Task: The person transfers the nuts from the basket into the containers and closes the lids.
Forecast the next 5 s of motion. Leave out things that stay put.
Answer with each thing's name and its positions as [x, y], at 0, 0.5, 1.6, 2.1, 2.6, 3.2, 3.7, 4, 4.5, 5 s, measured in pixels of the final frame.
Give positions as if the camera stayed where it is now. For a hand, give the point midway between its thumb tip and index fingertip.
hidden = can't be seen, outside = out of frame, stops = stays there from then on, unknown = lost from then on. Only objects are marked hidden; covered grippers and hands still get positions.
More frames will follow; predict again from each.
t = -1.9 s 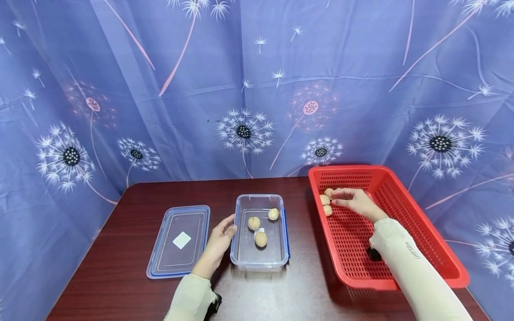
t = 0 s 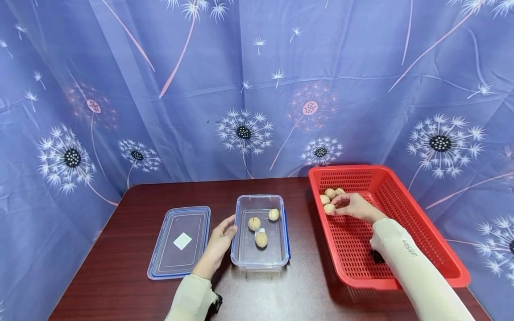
walnut: [329, 209] [335, 191] [303, 165] [286, 177] [273, 179] [268, 211] [270, 216] [267, 217] [270, 227] [270, 227]
right hand: [334, 210] [340, 192] [309, 166] [292, 178] [279, 181] [273, 213] [274, 219] [272, 220] [272, 218] [268, 205]

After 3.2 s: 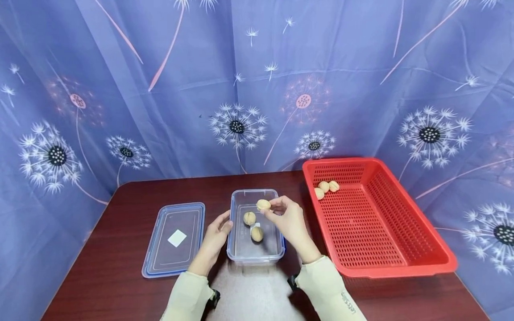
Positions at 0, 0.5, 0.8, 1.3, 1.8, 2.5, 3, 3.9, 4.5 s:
walnut: [263, 206] [265, 211] [262, 212] [265, 222] stops
right hand: [268, 207] [269, 214] [267, 215] [267, 213] [264, 200] [294, 154] [324, 151] [325, 181] [324, 192]

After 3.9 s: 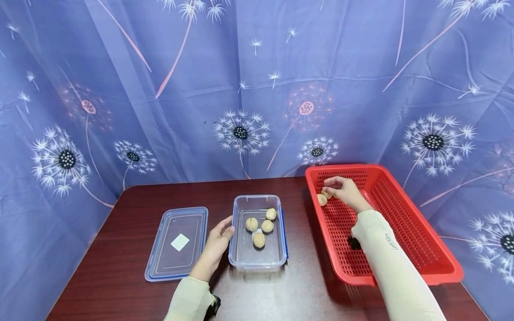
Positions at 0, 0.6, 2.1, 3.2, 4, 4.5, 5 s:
walnut: [322, 200] [322, 200] [322, 200] [330, 180] [316, 165] [293, 164] [268, 169]
right hand: [328, 186] [327, 197] [327, 201] [336, 181] [322, 166] [299, 165] [274, 171]

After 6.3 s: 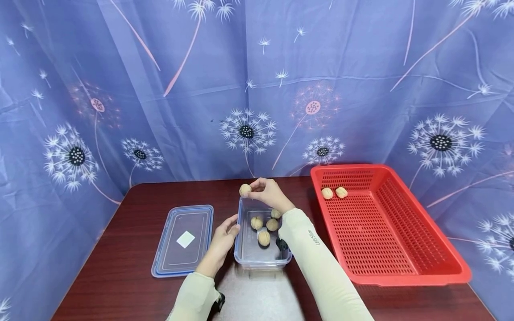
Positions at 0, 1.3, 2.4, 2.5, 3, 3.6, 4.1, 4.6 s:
walnut: [245, 190] [264, 216] stops
right hand: [250, 192] [256, 176] [322, 165] [328, 166] [344, 177] [347, 188] [344, 192] [343, 194]

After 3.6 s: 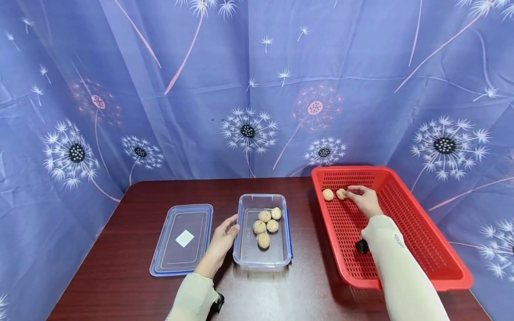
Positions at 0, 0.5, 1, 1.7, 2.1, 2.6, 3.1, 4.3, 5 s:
walnut: [341, 193] [341, 194] [340, 194] [342, 189] [342, 182] [344, 175] [332, 165] [292, 169] [283, 196]
right hand: [349, 189] [345, 194] [344, 195] [346, 191] [347, 185] [347, 176] [336, 166] [296, 171] [286, 199]

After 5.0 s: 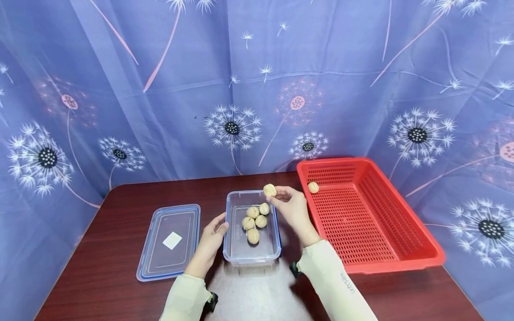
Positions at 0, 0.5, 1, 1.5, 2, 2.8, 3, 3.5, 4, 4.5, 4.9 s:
walnut: [270, 191] [267, 214] [265, 233] stops
right hand: [273, 194] [271, 216] [271, 217] [270, 204] [283, 178] [316, 159] [319, 162] [323, 172] [320, 183] [318, 190] [316, 190]

